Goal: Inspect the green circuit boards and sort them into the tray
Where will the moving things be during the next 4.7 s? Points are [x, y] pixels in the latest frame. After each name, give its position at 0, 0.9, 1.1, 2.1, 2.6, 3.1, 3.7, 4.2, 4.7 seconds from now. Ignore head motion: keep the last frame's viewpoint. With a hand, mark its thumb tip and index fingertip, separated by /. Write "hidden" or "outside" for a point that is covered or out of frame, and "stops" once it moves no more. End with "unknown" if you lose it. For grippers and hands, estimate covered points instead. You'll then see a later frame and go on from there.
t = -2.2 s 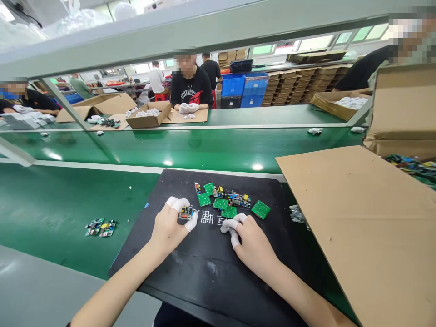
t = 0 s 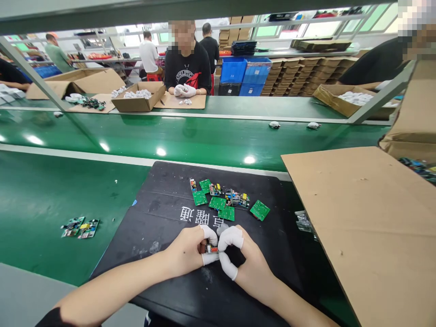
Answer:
green circuit board with yellow transformer: [212, 249] [209, 261] [209, 260] [208, 266] [208, 261] [208, 266] [210, 267] [205, 263] [85, 207]
left hand: [216, 253]/[214, 246] [209, 270]/[210, 260] [210, 271]/[211, 260] [212, 288]/[203, 266] [209, 277]/[206, 262] [210, 286]/[202, 264] [209, 279]/[209, 266] [208, 277]/[204, 263] [91, 206]/[92, 204]
right hand: [226, 248]/[222, 253] [219, 261]/[219, 270] [218, 258]/[224, 269] [220, 269]/[219, 278] [227, 249]/[221, 256] [219, 266]/[215, 277] [232, 236]/[227, 241] [235, 228]/[229, 220] [252, 210]/[252, 192]

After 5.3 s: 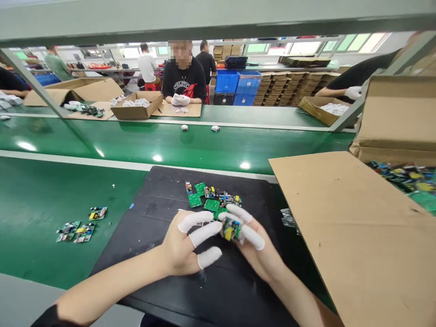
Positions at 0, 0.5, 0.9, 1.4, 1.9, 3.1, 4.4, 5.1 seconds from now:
green circuit board with yellow transformer: [232, 229] [215, 249] [212, 250] [212, 251] [214, 260] [214, 259] [205, 239] [197, 285]
left hand: [212, 245]/[216, 225] [214, 255]/[212, 231] [217, 262]/[206, 236] [217, 265]/[213, 236] [215, 263]/[215, 247] [218, 268]/[218, 238] [201, 238]/[212, 223] [192, 282]/[215, 279]
right hand: [237, 223]/[227, 205] [222, 244]/[204, 222] [215, 259]/[204, 225] [213, 259]/[201, 228] [212, 264]/[199, 237] [215, 262]/[199, 242] [231, 234]/[224, 202] [216, 217]/[212, 202]

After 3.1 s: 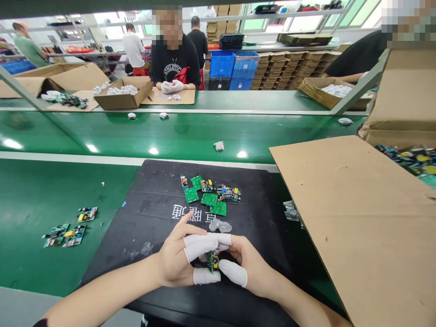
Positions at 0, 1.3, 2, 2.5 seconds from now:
green circuit board with yellow transformer: [213, 261] [202, 241] [195, 289] hidden
small clear bag of parts: [219, 146] [219, 146] [219, 146] [159, 143]
left hand: [217, 271]/[216, 239] [198, 240]/[209, 221] [189, 288]/[215, 280] unknown
right hand: [214, 262]/[196, 241] [230, 228]/[222, 196] [214, 213]/[209, 197] [150, 146]/[157, 137]

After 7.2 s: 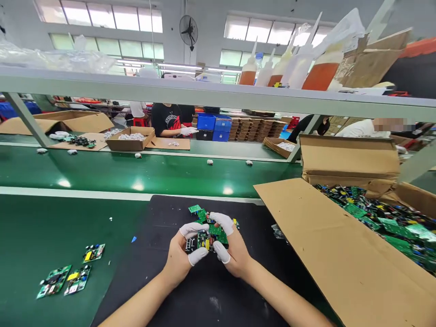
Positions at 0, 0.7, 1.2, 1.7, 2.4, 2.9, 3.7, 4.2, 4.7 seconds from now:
green circuit board with yellow transformer: [204, 242] [220, 251] [170, 228] [44, 269] [50, 265] stops
green circuit board with yellow transformer: [195, 209] [195, 209] [195, 209] [195, 209] [201, 215] [213, 234] [223, 253] stops
left hand: [207, 248]/[200, 227] [213, 258]/[216, 238] [164, 233]/[164, 214] [51, 256]/[32, 263] [189, 213]/[202, 207] [220, 244]/[215, 221] [220, 255]/[221, 244] [218, 257]/[221, 249] [223, 257]/[224, 250]
right hand: [216, 240]/[209, 219] [230, 252]/[226, 260] [233, 239]/[226, 231] [237, 220]/[231, 213] [236, 223]/[229, 217] [239, 232]/[236, 216] [229, 252]/[226, 247] [227, 263]/[226, 243] [227, 254]/[225, 250]

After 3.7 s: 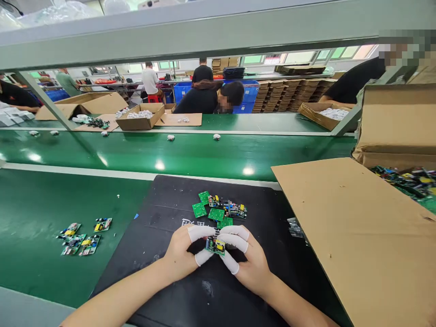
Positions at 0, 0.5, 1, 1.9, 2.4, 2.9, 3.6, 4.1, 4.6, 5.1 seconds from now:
green circuit board with yellow transformer: [215, 245] [218, 248] [215, 248] [207, 242] [221, 244] [221, 246] [222, 242] [220, 240] [180, 236] [87, 221]
left hand: [212, 246]/[215, 234] [212, 245]/[216, 238] [216, 247]/[219, 240] [202, 235]/[207, 237] [209, 249]/[214, 238] [210, 248]/[216, 245] [212, 243]/[217, 241] [207, 242]/[208, 243] [184, 238]/[185, 240] [93, 216]/[93, 216]
right hand: [223, 244]/[218, 240] [219, 256]/[216, 238] [221, 247]/[216, 244] [218, 250]/[216, 234] [220, 254]/[215, 228] [220, 256]/[207, 234] [215, 248]/[213, 225] [214, 247]/[213, 225] [215, 250]/[204, 237] [222, 240]/[212, 237]

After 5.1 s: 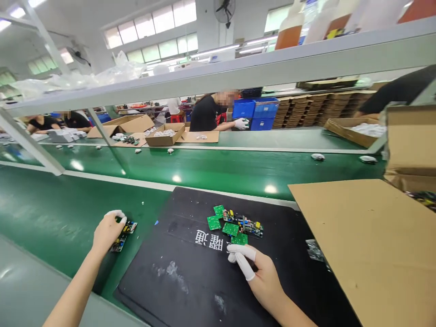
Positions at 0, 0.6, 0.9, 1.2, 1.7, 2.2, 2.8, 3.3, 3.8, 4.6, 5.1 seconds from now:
green circuit board with yellow transformer: [245, 224] [245, 224] [245, 224] [245, 224] [242, 226] [237, 240] [226, 247] [230, 261] [231, 265] stops
left hand: [124, 216]/[124, 217] [227, 250]/[231, 253] [230, 259]/[242, 257] [230, 264]/[242, 258] [228, 252]/[235, 253] [227, 250]/[227, 228] [226, 259]/[223, 230] [227, 276]/[227, 240] [220, 255]/[224, 248] [221, 262]/[226, 252] [223, 262]/[226, 251]
right hand: [235, 251]/[226, 248] [252, 228]/[242, 231] [255, 226]/[245, 227] [248, 233]/[245, 214] [249, 227]/[245, 223] [245, 243]/[237, 236] [235, 262]/[232, 242] [235, 261]/[219, 271] [235, 271]/[222, 270] [229, 275]/[217, 267] [229, 273]/[217, 266]

